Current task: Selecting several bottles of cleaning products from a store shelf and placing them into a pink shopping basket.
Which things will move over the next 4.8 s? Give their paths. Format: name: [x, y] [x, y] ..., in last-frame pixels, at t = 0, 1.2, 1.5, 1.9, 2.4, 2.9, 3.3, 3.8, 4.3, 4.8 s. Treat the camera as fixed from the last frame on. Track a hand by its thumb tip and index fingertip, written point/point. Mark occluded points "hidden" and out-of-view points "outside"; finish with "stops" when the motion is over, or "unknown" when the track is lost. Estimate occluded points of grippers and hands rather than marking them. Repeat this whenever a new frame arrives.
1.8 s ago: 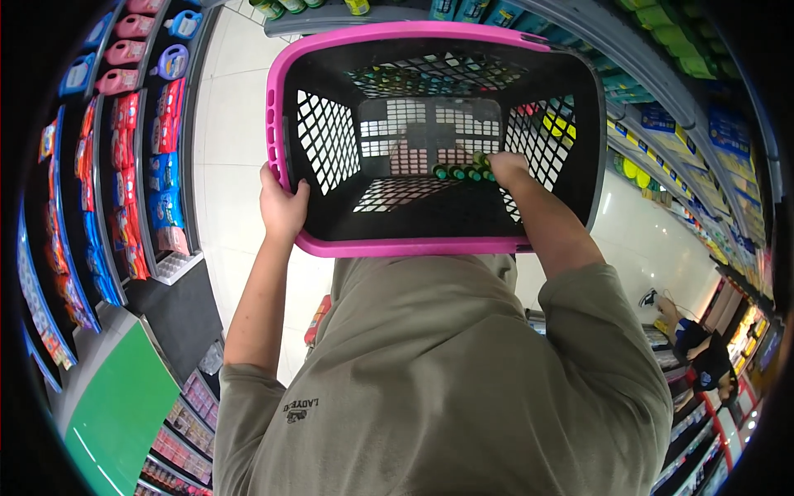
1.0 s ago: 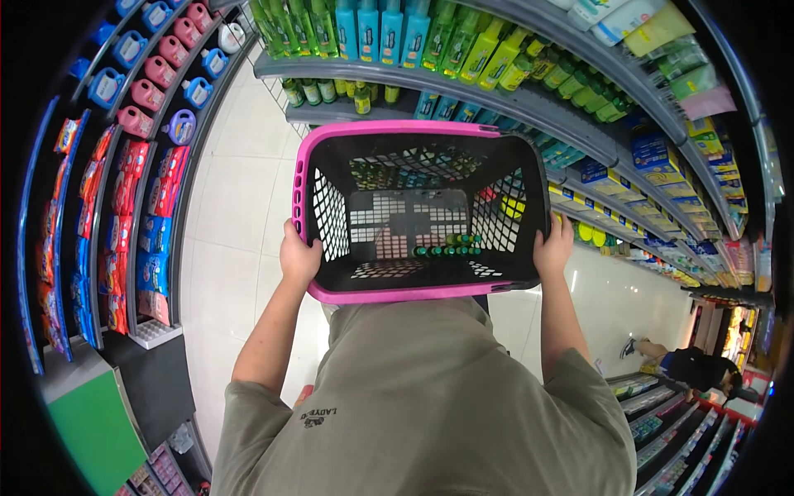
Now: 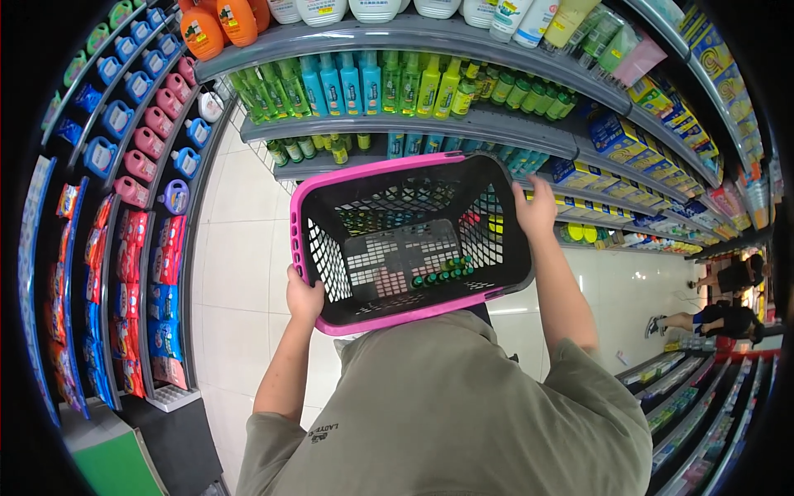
green bottle with dark green cap: [464, 93] [522, 125] [469, 205] [440, 259] [439, 273] [440, 269] hidden hidden hidden hidden
right hand: [515, 185]/[529, 178] [543, 116]/[549, 116] [478, 193]/[484, 185] [444, 253]/[442, 248] [447, 268]/[443, 268] [445, 264]/[436, 256] [508, 223]/[517, 203] [514, 233]/[531, 225] [494, 146]/[503, 140] [446, 72]/[460, 67]

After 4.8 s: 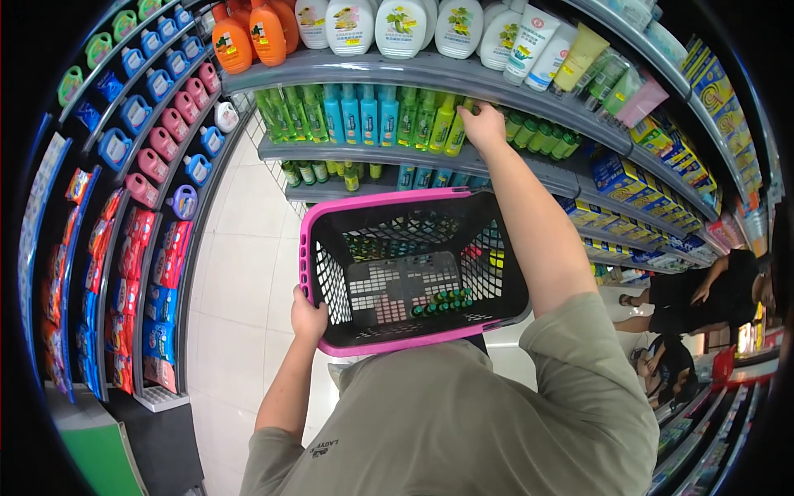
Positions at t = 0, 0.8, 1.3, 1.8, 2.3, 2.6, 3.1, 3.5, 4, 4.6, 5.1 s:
yellow-green spray bottle: [458, 130] [467, 228] [426, 283] [427, 297] [428, 292] hidden hidden hidden hidden hidden hidden
yellow-green spray bottle: [442, 124] [442, 124] [442, 124] [442, 124] [442, 124] [442, 124] [442, 124] [442, 126] [456, 126] [462, 219] [416, 283]
right hand: [459, 108]/[473, 104] [481, 219]/[485, 213] [427, 284]/[428, 279] [437, 302]/[433, 302] [430, 295]/[427, 289] [431, 273]/[435, 271] [452, 131]/[464, 123] [444, 103]/[455, 97] [474, 110]/[481, 111] [475, 205]/[484, 198] [422, 285]/[418, 278]

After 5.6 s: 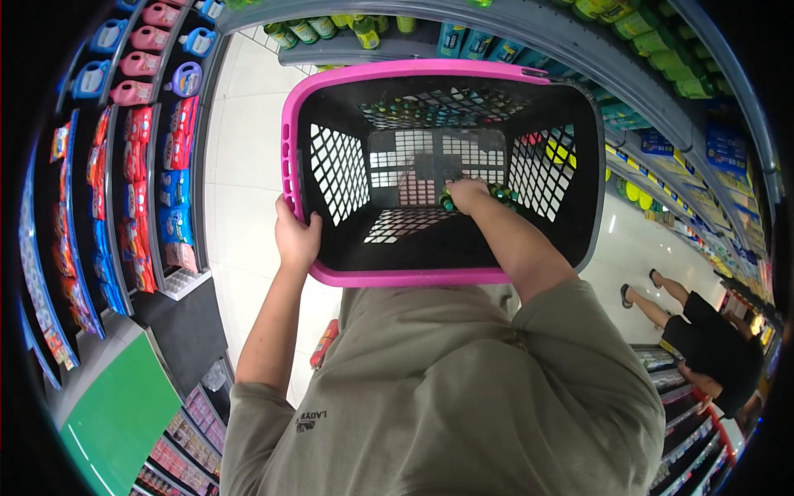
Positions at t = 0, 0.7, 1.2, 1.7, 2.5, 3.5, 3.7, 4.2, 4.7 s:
clear green spray bottle: outside outside outside outside outside [516, 148] [509, 163] [502, 180] [507, 180]
left hand: [312, 214]/[289, 193] [315, 208]/[294, 187] [318, 200]/[295, 177] [320, 197]/[298, 175] [324, 196]/[299, 174] [316, 206]/[293, 184] [313, 209]/[289, 187] stops
right hand: [459, 193]/[452, 188] [497, 160]/[499, 136] [578, 184]/[599, 186] [581, 180]/[601, 180] outside [526, 139]/[536, 132] [512, 157]/[518, 147] [513, 178]/[507, 174] [508, 175]/[507, 160]

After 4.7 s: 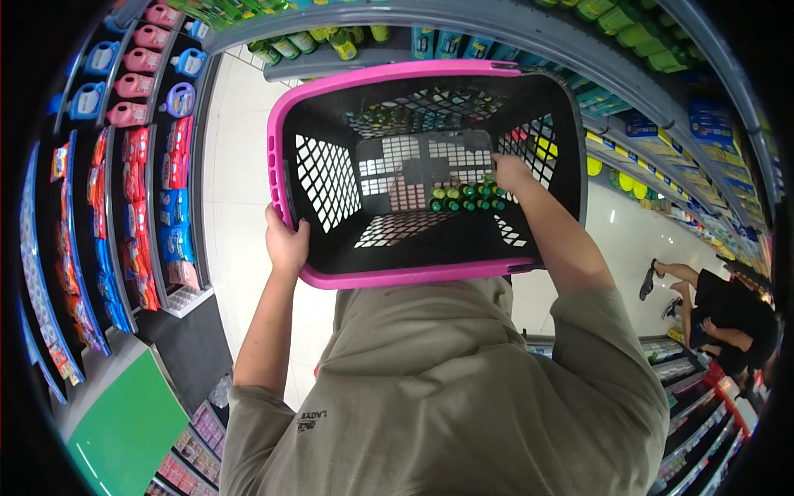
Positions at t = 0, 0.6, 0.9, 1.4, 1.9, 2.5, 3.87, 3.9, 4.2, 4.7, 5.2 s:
clear green spray bottle: outside outside outside outside outside outside [475, 181] [474, 180] [475, 182] hidden hidden
left hand: [300, 220]/[277, 202] [305, 211]/[284, 191] [308, 207]/[286, 188] [310, 205]/[286, 185] [313, 205]/[289, 184] [314, 206]/[290, 186] [300, 223]/[275, 203] [300, 223]/[275, 203] [299, 223]/[276, 204] [302, 219]/[280, 199] [309, 210]/[286, 190]
right hand: [495, 173]/[493, 159] [561, 188]/[590, 181] [563, 184]/[586, 184] [577, 163]/[601, 165] outside outside [483, 178]/[480, 176] [483, 178]/[480, 177] [482, 182]/[478, 180] [501, 164]/[504, 141] [563, 183]/[593, 168]

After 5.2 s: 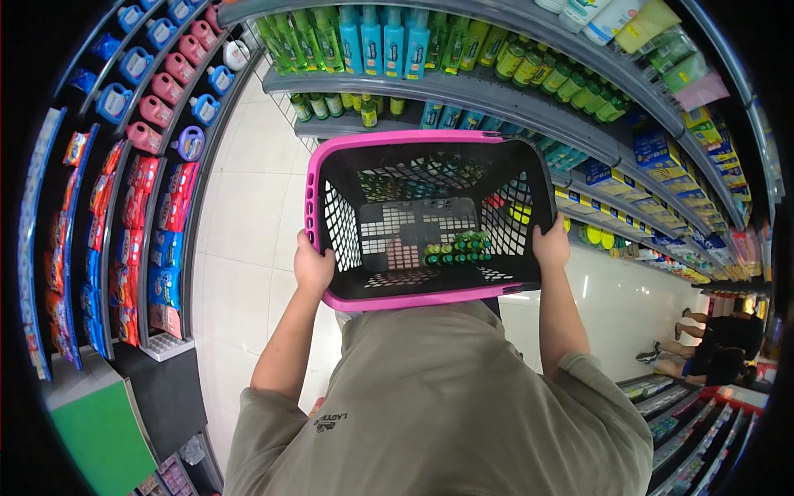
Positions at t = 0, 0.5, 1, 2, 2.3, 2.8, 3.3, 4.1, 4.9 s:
light blue spray bottle: [417, 46] [417, 46] [417, 46] [454, 85] [463, 182] [448, 231] [454, 241] hidden hidden
right hand: [538, 227]/[561, 211] [540, 223]/[563, 209] [478, 78]/[490, 71] [467, 86]/[480, 73] [469, 182]/[476, 171] [456, 233]/[456, 229] [458, 245]/[451, 239] [548, 220]/[559, 203] [540, 205]/[565, 191]

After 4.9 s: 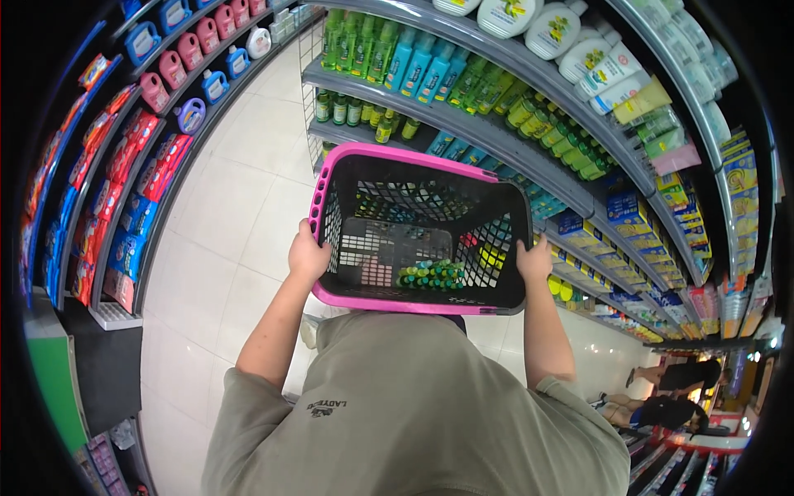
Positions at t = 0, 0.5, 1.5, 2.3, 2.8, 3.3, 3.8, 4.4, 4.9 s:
light blue spray bottle: [434, 72] [442, 73] [436, 189] [408, 271] [407, 274] hidden hidden hidden hidden
left hand: [323, 244]/[307, 221] [326, 243]/[311, 222] [320, 248]/[305, 225] [311, 253]/[295, 231] [311, 252]/[296, 229] [316, 250]/[299, 227] [321, 247]/[303, 223] [333, 228]/[322, 190] [423, 60]/[407, 42]
right hand: [518, 242]/[542, 234] [448, 74]/[461, 65] [443, 183]/[451, 171] [415, 265]/[415, 260] [416, 271]/[413, 264] [470, 239]/[470, 228] [517, 262]/[535, 255] stops

